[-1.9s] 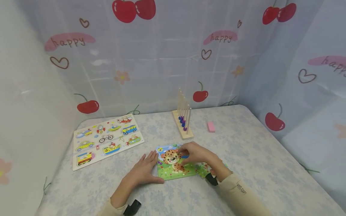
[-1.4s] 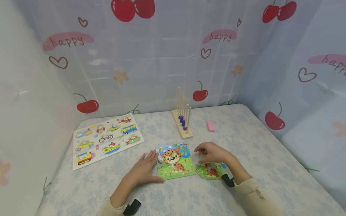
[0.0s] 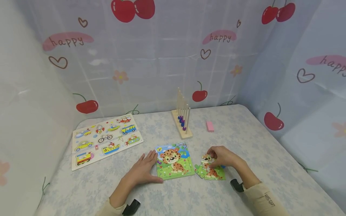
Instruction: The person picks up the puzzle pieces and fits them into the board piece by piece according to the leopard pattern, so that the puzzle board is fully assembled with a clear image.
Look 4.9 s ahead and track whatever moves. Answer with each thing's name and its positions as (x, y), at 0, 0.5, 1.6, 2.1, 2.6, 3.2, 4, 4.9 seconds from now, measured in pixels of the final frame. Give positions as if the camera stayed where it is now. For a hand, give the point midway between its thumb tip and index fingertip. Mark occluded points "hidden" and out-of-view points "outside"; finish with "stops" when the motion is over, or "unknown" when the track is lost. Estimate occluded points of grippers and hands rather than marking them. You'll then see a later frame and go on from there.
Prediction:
leopard face puzzle piece: (207, 160) (206, 158) (205, 157) (196, 158) (178, 158) (173, 159) stops
right hand: (209, 161) (209, 161) (207, 159) (198, 158) (181, 158) (176, 159) stops

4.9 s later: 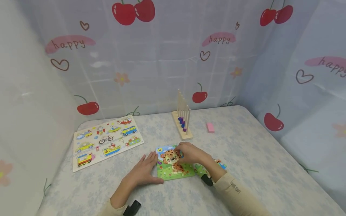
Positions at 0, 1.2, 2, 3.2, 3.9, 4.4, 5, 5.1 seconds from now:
blue and green puzzle piece: (221, 164) (221, 164) (220, 163) (219, 160) (219, 161) (217, 161) (208, 160) (206, 158)
right hand: (176, 159) (206, 156) (219, 163) (223, 163) (222, 163) (221, 163) (212, 160) (210, 159)

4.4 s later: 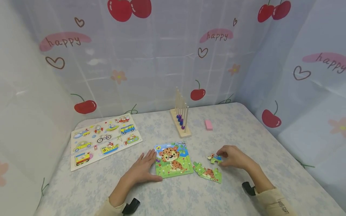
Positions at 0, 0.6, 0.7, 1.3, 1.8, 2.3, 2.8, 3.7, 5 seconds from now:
blue and green puzzle piece: (215, 158) (206, 157) (204, 155) (185, 155) stops
right hand: (219, 160) (211, 157) (208, 157) (188, 155) (185, 156) (185, 156) (185, 156) (193, 161) (198, 165)

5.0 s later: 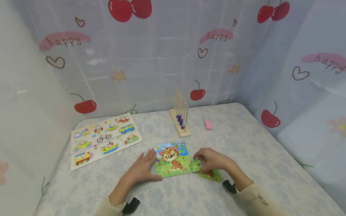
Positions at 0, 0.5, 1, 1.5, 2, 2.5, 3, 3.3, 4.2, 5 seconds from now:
green grass puzzle piece: (195, 166) (173, 166) (166, 167) stops
leopard body puzzle piece: (208, 174) (208, 174) (208, 174) (208, 174) (208, 174) (208, 174) (208, 174) (208, 174) (206, 173) (209, 163)
right hand: (197, 165) (176, 165) (168, 167) (166, 168) (166, 168) (167, 168) (176, 160) (190, 161) (208, 175) (212, 165)

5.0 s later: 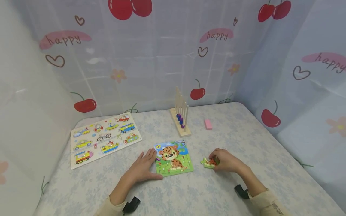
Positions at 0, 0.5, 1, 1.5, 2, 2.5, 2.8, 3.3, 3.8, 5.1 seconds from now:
leopard body puzzle piece: (209, 162) (208, 162) (208, 162) (207, 163) (206, 163) (199, 161) (190, 161) (178, 163) stops
right hand: (212, 165) (211, 165) (211, 165) (211, 165) (210, 164) (203, 162) (195, 162) (182, 165) (179, 166) (182, 166)

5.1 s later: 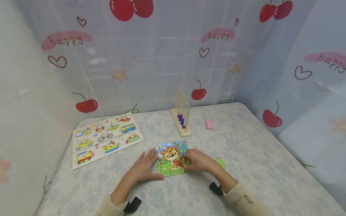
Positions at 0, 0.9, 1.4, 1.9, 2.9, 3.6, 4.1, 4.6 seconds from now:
green puzzle piece with leopard tail: (220, 163) (220, 163) (219, 163) (220, 163) (200, 164) (189, 162) (187, 162) hidden
right hand: (183, 166) (208, 160) (220, 164) (221, 166) (202, 165) (192, 163) (187, 163) unknown

